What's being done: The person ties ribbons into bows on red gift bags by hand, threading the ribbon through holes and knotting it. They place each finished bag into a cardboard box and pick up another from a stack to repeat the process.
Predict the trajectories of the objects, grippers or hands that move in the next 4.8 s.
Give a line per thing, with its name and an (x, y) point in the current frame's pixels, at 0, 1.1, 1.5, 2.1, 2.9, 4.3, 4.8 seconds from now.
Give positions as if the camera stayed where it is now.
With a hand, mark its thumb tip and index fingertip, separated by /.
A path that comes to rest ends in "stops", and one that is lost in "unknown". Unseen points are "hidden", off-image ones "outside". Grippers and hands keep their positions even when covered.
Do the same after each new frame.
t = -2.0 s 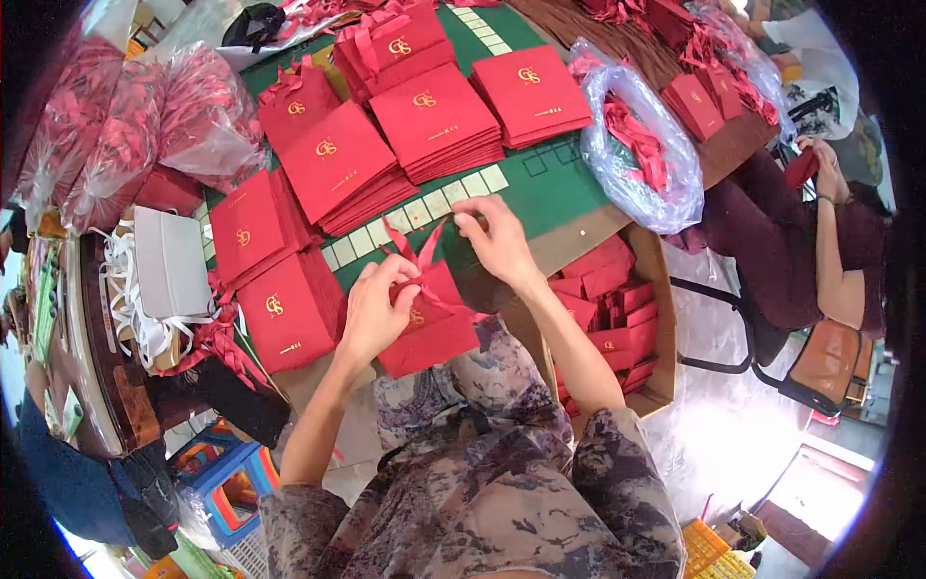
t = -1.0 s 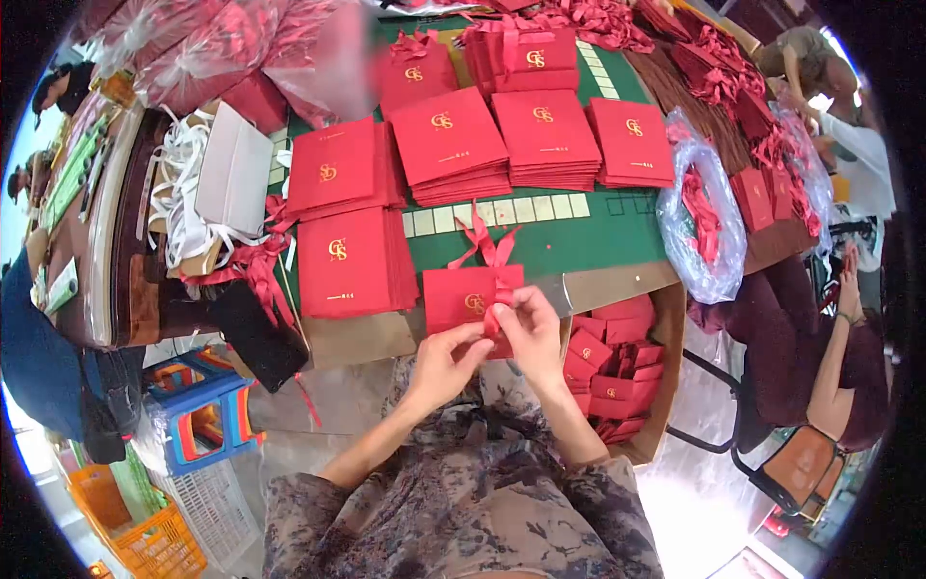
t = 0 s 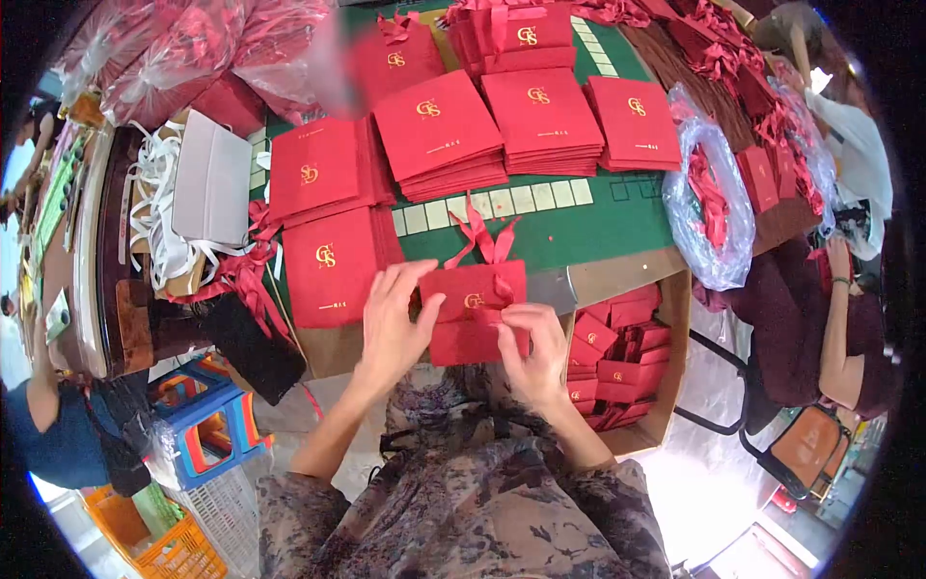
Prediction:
red paper gift bag with gold logo: (473, 311) (476, 317) (480, 319) (503, 297) (484, 337) (494, 335) (495, 334)
red satin ribbon: (501, 294) (500, 288) (501, 292) (506, 280) (470, 301) (503, 337) (506, 335)
left hand: (435, 296)/(429, 265) (437, 293)/(439, 289) (441, 298)/(446, 294) (442, 298)/(448, 289) (463, 319)/(457, 301) (476, 281)/(467, 276) (480, 280)/(476, 270)
right hand: (502, 327)/(508, 320) (464, 320)/(473, 318) (467, 315)/(476, 315) (455, 306)/(468, 308) (481, 294)/(483, 287) (535, 259)/(554, 265) (505, 275)/(508, 265)

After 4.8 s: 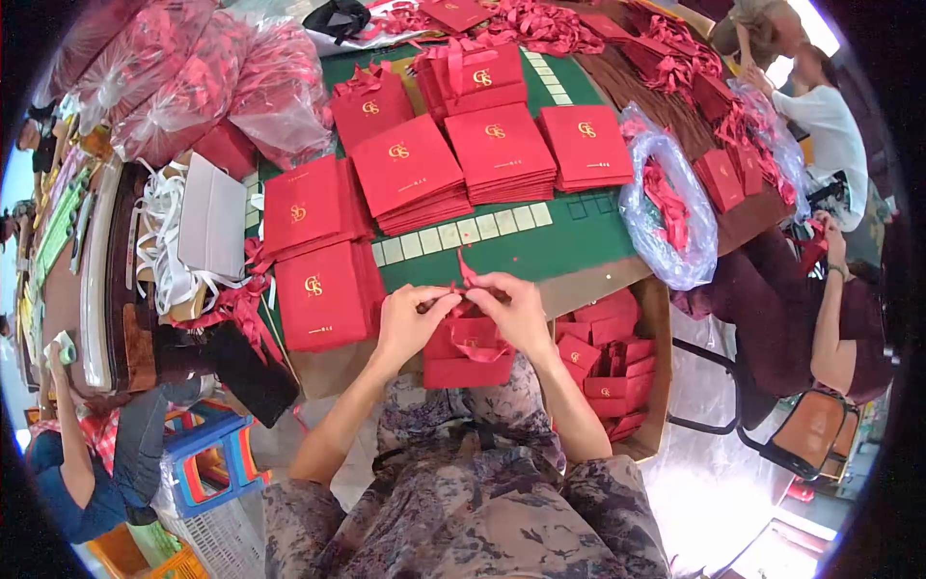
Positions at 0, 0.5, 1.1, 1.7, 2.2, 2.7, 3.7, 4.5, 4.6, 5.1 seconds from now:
red paper gift bag with gold logo: (467, 347) (468, 350) (473, 321) (477, 349) (477, 339) (359, 107) stops
red satin ribbon: (477, 347) (470, 340) (490, 325) (502, 263) (500, 251) hidden hidden hidden hidden hidden
red satin ribbon: hidden hidden hidden hidden hidden hidden hidden (657, 207) (606, 237) (459, 294)
left hand: (451, 299)/(447, 292) (460, 302)/(455, 296) (464, 327)/(438, 293) (457, 360)/(454, 321) (459, 353)/(451, 316) (331, 115)/(325, 99) (354, 133)/(338, 115) (506, 275)/(511, 264) (520, 265)/(528, 269) (403, 292)/(412, 284)
right hand: (471, 292)/(474, 283) (461, 305)/(469, 293) (500, 260)/(491, 264) (508, 235)/(512, 238) (513, 223)/(514, 225) (562, 271)/(553, 264) (675, 238)/(680, 236) (653, 207)/(649, 214) (600, 232)/(596, 240) (466, 330)/(469, 317)

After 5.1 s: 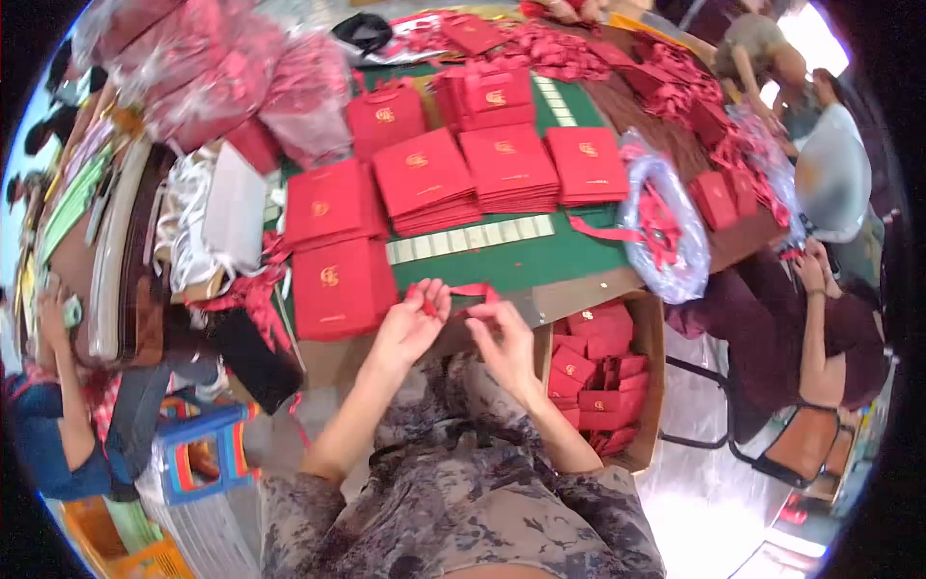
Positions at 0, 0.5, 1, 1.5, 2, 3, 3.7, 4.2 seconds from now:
red paper gift bag with gold logo: (333, 288) (333, 288) (333, 288) (336, 291) (421, 305) (452, 321) (462, 328) (474, 333)
red satin ribbon: (466, 291) (464, 294) (451, 298) (460, 301) (480, 289) (502, 280) (495, 278) (493, 330)
left hand: (414, 288)/(422, 282) (431, 314)/(439, 299) (407, 319)/(431, 319) (335, 311)/(292, 290) (395, 323)/(370, 304) (457, 305)/(460, 285) (462, 305)/(467, 292) (473, 326)/(473, 322)
right hand: (472, 322)/(475, 310) (450, 346)/(433, 337) (442, 338)/(440, 332) (458, 327)/(455, 322) (458, 318)/(455, 309) (475, 301)/(479, 298) (473, 306)/(480, 297) (488, 314)/(480, 310)

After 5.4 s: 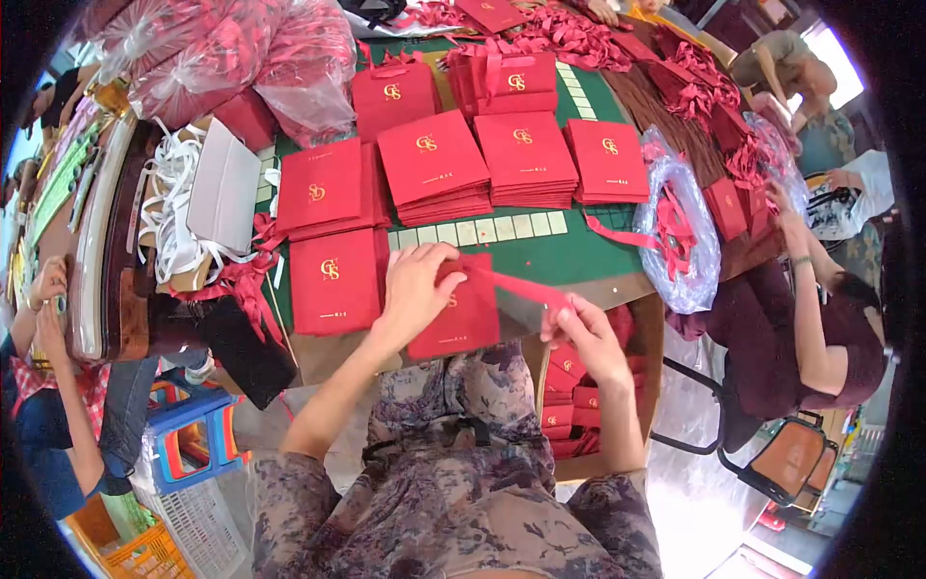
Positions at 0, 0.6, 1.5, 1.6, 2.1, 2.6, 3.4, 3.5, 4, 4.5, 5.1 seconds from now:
red paper gift bag with gold logo: (453, 307) (444, 306) (454, 304) (453, 305) (458, 317) (464, 317) (474, 309) (481, 302) stops
red satin ribbon: (514, 285) (482, 283) (501, 277) (502, 279) (504, 289) (511, 284) (517, 281) (516, 277) (502, 276) stops
left hand: (461, 280)/(452, 261) (455, 336)/(460, 323) (428, 282)/(423, 253) (430, 284)/(426, 259) (426, 293)/(429, 284) (433, 286)/(435, 285) (440, 295)/(440, 287) (443, 299)/(443, 289) (437, 294)/(436, 286) (429, 282)/(430, 274) (435, 274)/(434, 269)
right hand: (552, 315)/(546, 327) (471, 302)/(456, 302) (459, 284)/(458, 271) (461, 283)/(461, 272) (458, 293)/(460, 288) (461, 299)/(467, 294) (464, 301)/(468, 294) (461, 300)/(465, 295) (450, 295)/(454, 290) (447, 293)/(451, 286) (449, 281)/(454, 273)

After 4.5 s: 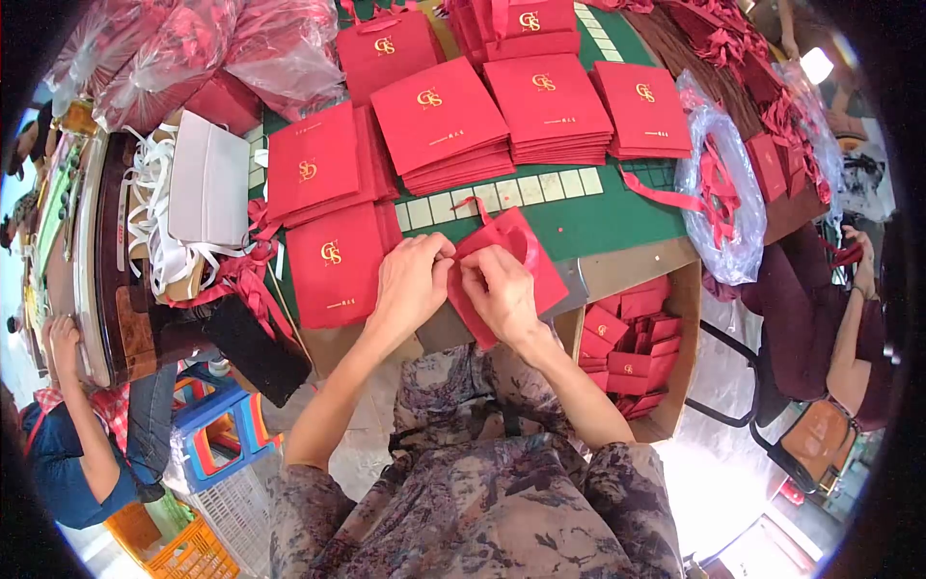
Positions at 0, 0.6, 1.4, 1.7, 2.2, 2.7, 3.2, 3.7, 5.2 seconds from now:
red paper gift bag with gold logo: (505, 278) (505, 273) (500, 311) (497, 317) (513, 301) (502, 304) (489, 302) (516, 307) (481, 298)
red satin ribbon: (530, 249) (533, 247) (516, 338) (521, 300) (524, 276) (518, 294) (521, 246) (566, 203) (489, 236)
red satin ribbon: (661, 195) (661, 195) (661, 195) (661, 195) (661, 195) (661, 195) (661, 195) (661, 195) (638, 254)
left hand: (447, 260)/(446, 251) (452, 251)/(450, 244) (484, 285)/(482, 271) (484, 285)/(473, 262) (480, 228)/(477, 227) (488, 223)/(490, 220) (490, 237)/(476, 203) (499, 332)/(494, 276) (522, 318)/(506, 268)
right hand: (468, 271)/(472, 264) (469, 259)/(475, 249) (486, 263)/(489, 270) (489, 216)/(491, 225) (501, 199)/(507, 199) (503, 219)/(501, 211) (523, 218)/(513, 214) (562, 172)/(554, 176) (543, 271)/(548, 267)

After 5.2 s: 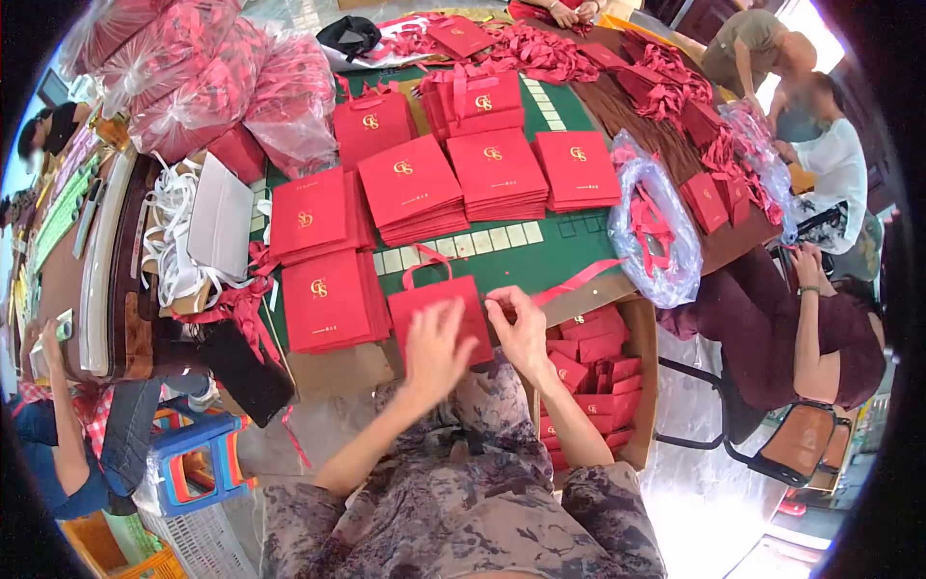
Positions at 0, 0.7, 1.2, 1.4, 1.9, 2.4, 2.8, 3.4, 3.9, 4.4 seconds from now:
red paper gift bag with gold logo: (440, 324) (443, 330) (450, 339) (455, 344) (472, 355) (454, 358) (450, 359) (435, 355) (434, 334) (431, 333)
red satin ribbon: (570, 284) (551, 283) (563, 285) (567, 288) (583, 295) (583, 298) (570, 298) (474, 339) (473, 312) (475, 304)
left hand: (475, 342)/(459, 299) (444, 311)/(444, 289) (444, 317)/(457, 299) (446, 320)/(456, 299) (466, 329)/(455, 320) (464, 342)/(466, 336) (465, 344)/(468, 340) (445, 327)/(451, 320) (437, 296)/(435, 289) (434, 293)/(428, 284)
right hand: (490, 302)/(494, 299) (465, 306)/(471, 301) (462, 308)/(472, 304) (464, 307)/(474, 303) (461, 294)/(460, 287) (470, 335)/(463, 324) (468, 331)/(466, 321) (484, 268)/(488, 264) (496, 337)/(507, 328) (505, 314)/(512, 312)

